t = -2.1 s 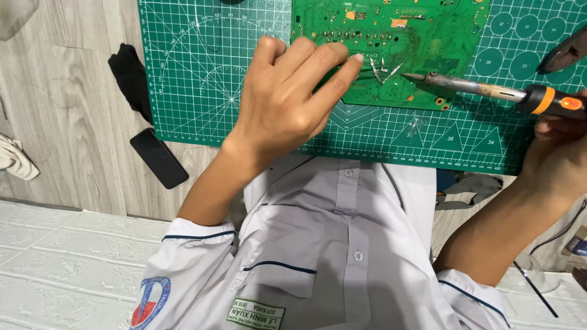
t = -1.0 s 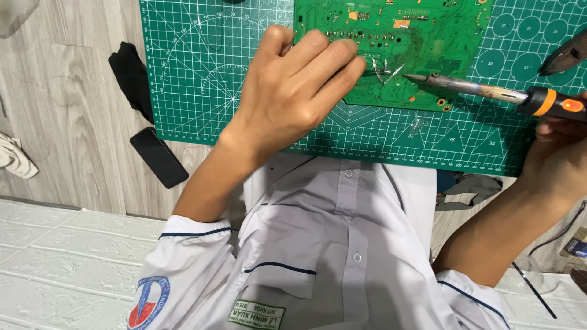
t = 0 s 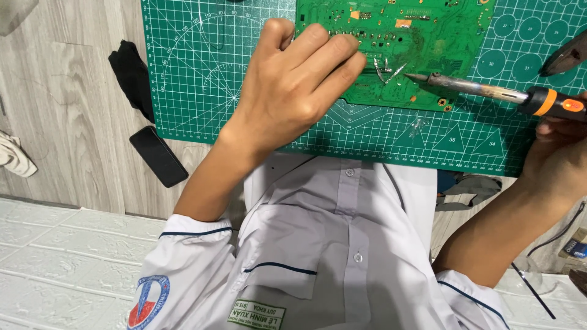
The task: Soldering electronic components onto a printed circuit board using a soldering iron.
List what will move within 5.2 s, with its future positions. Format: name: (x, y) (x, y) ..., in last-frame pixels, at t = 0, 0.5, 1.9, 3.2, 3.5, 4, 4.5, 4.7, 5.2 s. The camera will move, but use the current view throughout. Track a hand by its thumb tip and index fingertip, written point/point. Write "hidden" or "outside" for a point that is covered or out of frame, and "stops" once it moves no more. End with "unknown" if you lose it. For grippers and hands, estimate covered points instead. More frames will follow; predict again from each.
black and orange soldering iron: (529, 99) (529, 99) (511, 110) (516, 109) (494, 157) (461, 166) (459, 159) stops
metal tweezers: (368, 70) (366, 70) (339, 69) (347, 77) (343, 79) (349, 78) (352, 77) stops
left hand: (353, 55)/(360, 51) (351, 57)/(358, 53) (320, 67)/(337, 50) (336, 69)/(343, 64) (326, 73)/(338, 63) (339, 70)/(340, 60) (346, 72)/(344, 60) (346, 74)/(347, 63) (343, 72)/(346, 66)
right hand: outside/(584, 97) outside/(584, 95) outside/(574, 107) outside/(578, 104) (533, 225)/(563, 180) (474, 207)/(497, 197) (471, 196)/(493, 188) (471, 196)/(495, 188) (476, 198)/(499, 190)

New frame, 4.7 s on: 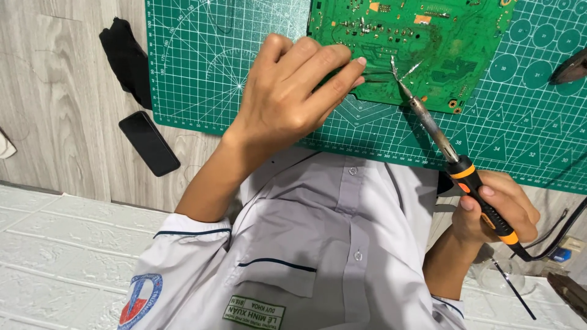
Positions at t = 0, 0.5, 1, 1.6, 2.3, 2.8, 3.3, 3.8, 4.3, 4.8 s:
black and orange soldering iron: (458, 164) (459, 165) (460, 165) (460, 165) (461, 165) (461, 165) (461, 166) (460, 166) (493, 172) (496, 167)
metal tweezers: (366, 77) (367, 79) (369, 78) (369, 78) (370, 77) (369, 77) (369, 76) (369, 76) (374, 82) (391, 78)
left hand: (359, 71)/(361, 60) (355, 69)/(360, 63) (355, 71)/(364, 64) (352, 69)/(363, 64) (355, 68)/(362, 63) (355, 68)/(362, 64) (353, 66)/(363, 63) (353, 69)/(362, 62) (357, 72)/(369, 69) (375, 71)/(387, 66)
right hand: (465, 200)/(488, 194) (470, 203)/(491, 196) (469, 203)/(495, 197) (471, 203)/(495, 197) (470, 202)/(495, 197) (471, 202)/(494, 197) (470, 205)/(494, 198) (470, 203)/(496, 198) (525, 219)/(535, 204) (529, 215)/(537, 199)

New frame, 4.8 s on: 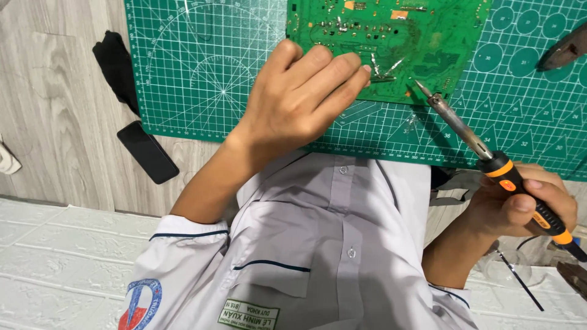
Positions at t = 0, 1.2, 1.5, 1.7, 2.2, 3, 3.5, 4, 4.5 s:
black and orange soldering iron: (491, 159) (482, 156) (476, 153) (478, 152) (478, 149) (483, 155) (481, 155) (477, 155) (482, 152)
metal tweezers: (371, 79) (365, 78) (350, 82) (352, 84) (353, 82) (359, 87) stops
left hand: (356, 72)/(366, 67) (350, 73)/(359, 70) (338, 76)/(341, 70) (336, 76)/(346, 75) (340, 76)/(345, 74) (348, 82)/(352, 77) (347, 83)/(352, 78) (345, 81)/(351, 78) (342, 84)/(350, 79)
right hand: (526, 207)/(535, 190) (519, 198)/(530, 184) (514, 197)/(525, 182) (513, 193)/(526, 178) (513, 191)/(526, 178) (525, 194)/(532, 183) (522, 193)/(530, 182) (518, 195)/(530, 182) (523, 191)/(532, 180)

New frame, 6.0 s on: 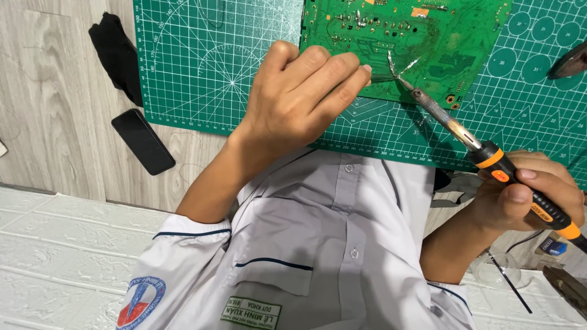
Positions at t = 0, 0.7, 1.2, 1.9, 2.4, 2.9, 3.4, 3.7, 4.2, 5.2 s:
metal tweezers: (371, 78) (370, 81) (368, 89) (378, 103) (375, 101) (373, 102) (372, 98) (369, 98) (372, 98) (377, 98)
left hand: (359, 70)/(367, 68) (361, 74)/(366, 68) (356, 98)/(361, 91) (363, 111)/(371, 107) (358, 110)/(368, 107) (356, 110)/(368, 106) (355, 108)/(368, 104) (358, 105)/(364, 104) (360, 107)/(366, 102) (362, 108)/(372, 101)
right hand: (519, 192)/(529, 179) (517, 196)/(530, 183) (521, 198)/(532, 186) (525, 196)/(531, 186) (525, 201)/(533, 188) (523, 201)/(534, 187) (528, 202)/(540, 188) (525, 198)/(534, 186) (525, 200)/(534, 187) (533, 196)/(540, 184)

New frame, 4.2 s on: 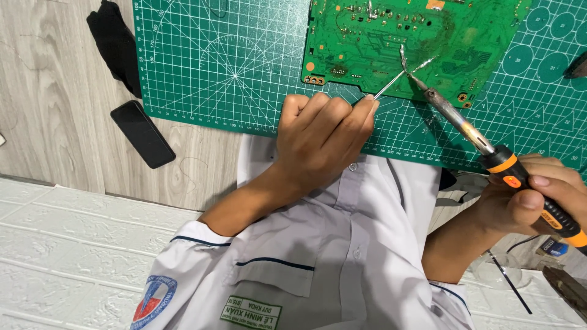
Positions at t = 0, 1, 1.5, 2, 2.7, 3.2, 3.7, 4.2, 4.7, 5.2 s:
black and orange soldering iron: (494, 154) (499, 152) (504, 152) (508, 147) (506, 145) (494, 153) (503, 144) (518, 133) stops
metal tweezers: (380, 93) (386, 93) (386, 93) (371, 83) (375, 80) (376, 78) (374, 79) stops
left hand: (367, 102)/(375, 98) (369, 104)/(381, 96) (369, 103)/(381, 98) (361, 99)/(369, 87) (364, 93)/(372, 83) (366, 95)/(372, 83) (365, 94)/(370, 84) (364, 98)/(368, 89) stops
right hand: (532, 200)/(541, 186) (540, 196)/(548, 184) (545, 196)/(552, 183) (547, 192)/(556, 180) (545, 191)/(554, 178) (534, 199)/(542, 184) (557, 184)/(560, 171) (583, 162)/(579, 152) (580, 162)/(577, 152) (577, 161)/(576, 153)

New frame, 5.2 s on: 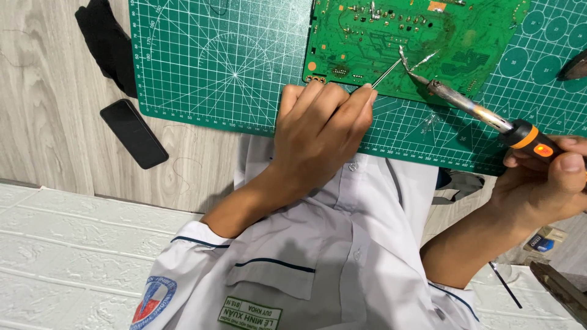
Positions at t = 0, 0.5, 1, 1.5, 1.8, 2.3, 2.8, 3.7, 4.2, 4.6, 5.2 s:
black and orange soldering iron: (514, 131) (515, 133) (513, 132) (521, 127) (527, 121) (524, 125) (503, 124) (509, 116) (525, 110) (515, 104) (513, 101)
metal tweezers: (377, 82) (381, 78) (382, 72) (392, 70) (391, 76) (395, 74) (389, 89) outside outside (363, 43) (375, 61)
small V-shaped metal component: (411, 65) (419, 61) (423, 58) (431, 60) (437, 57) stops
thin piece of solder wire: hidden hidden hidden hidden hidden hidden hidden outside outside outside (426, 23)
left hand: (366, 97)/(374, 86) (371, 92)/(376, 82) (371, 84)/(375, 75) (381, 76)/(384, 66) (378, 86)/(382, 77) (382, 85)/(388, 73) (382, 103)/(388, 79) outside outside (348, 24)/(359, 10) (369, 55)/(378, 38)
right hand: (573, 159)/(572, 151) (580, 165)/(574, 154) (578, 162)/(575, 152) outside/(582, 143) outside/(586, 137) outside/(585, 141) (572, 145)/(569, 137) (573, 141)/(571, 132) outside (532, 150)/(554, 136) (529, 141)/(555, 131)

